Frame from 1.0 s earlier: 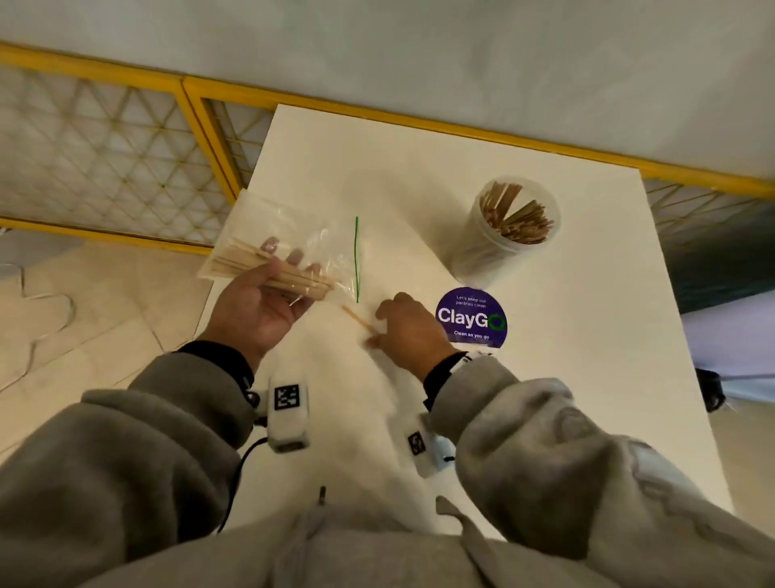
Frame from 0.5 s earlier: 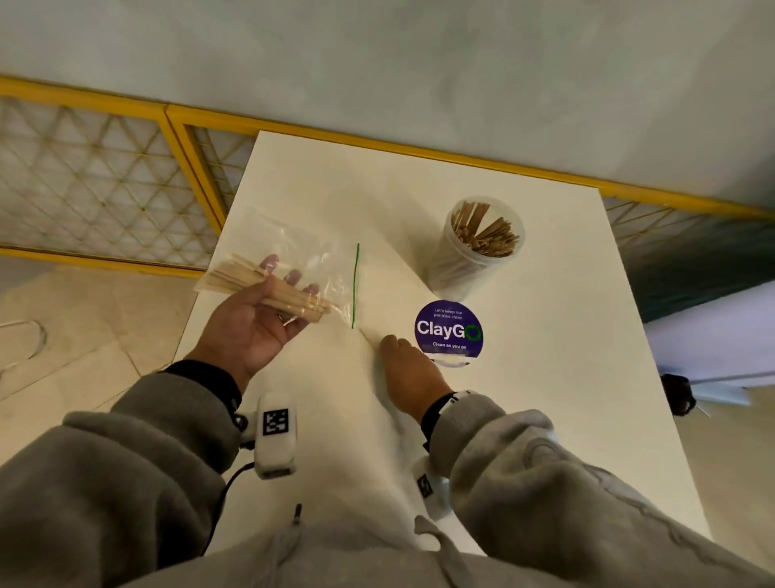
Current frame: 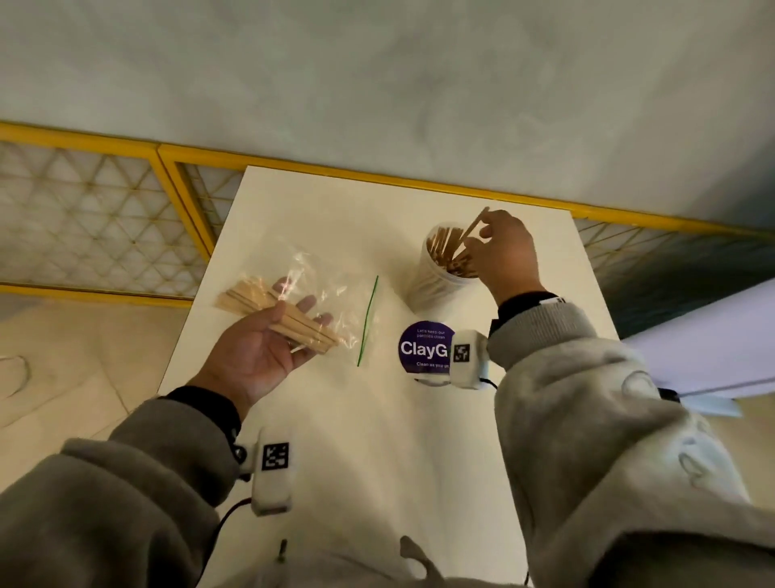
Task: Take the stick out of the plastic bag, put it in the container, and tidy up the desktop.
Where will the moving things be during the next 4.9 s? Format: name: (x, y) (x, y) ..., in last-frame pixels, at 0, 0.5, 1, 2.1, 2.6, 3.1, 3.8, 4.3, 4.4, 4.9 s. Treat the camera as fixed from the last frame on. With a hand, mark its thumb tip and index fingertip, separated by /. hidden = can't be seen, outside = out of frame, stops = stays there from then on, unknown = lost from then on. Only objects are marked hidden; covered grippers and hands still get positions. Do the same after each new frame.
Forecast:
clear zip bag with green seal: (305, 303) (347, 299) (370, 313) (364, 370) (364, 370) (359, 379) (359, 400) (360, 371) (350, 350) (291, 331)
bundle of wooden sticks: (279, 315) (322, 305) (365, 322) (516, 189) hidden hidden hidden hidden hidden hidden
left hand: (288, 304)/(292, 278) (324, 289)/(341, 270) (359, 295)/(384, 309) (305, 352)/(277, 347) (318, 362)/(317, 327) (323, 387)/(326, 346) (317, 418)/(327, 382) (330, 439)/(317, 379) (329, 428)/(308, 390) (280, 412)/(271, 370)
right hand: (475, 233)/(481, 218) (373, 320)/(371, 324) (357, 338)/(347, 332) (489, 195)/(495, 188) (452, 240)/(454, 226) (437, 261)/(443, 293) (399, 348)/(398, 368) (430, 373)/(443, 359) (406, 372)/(422, 348) (314, 376)/(329, 317)

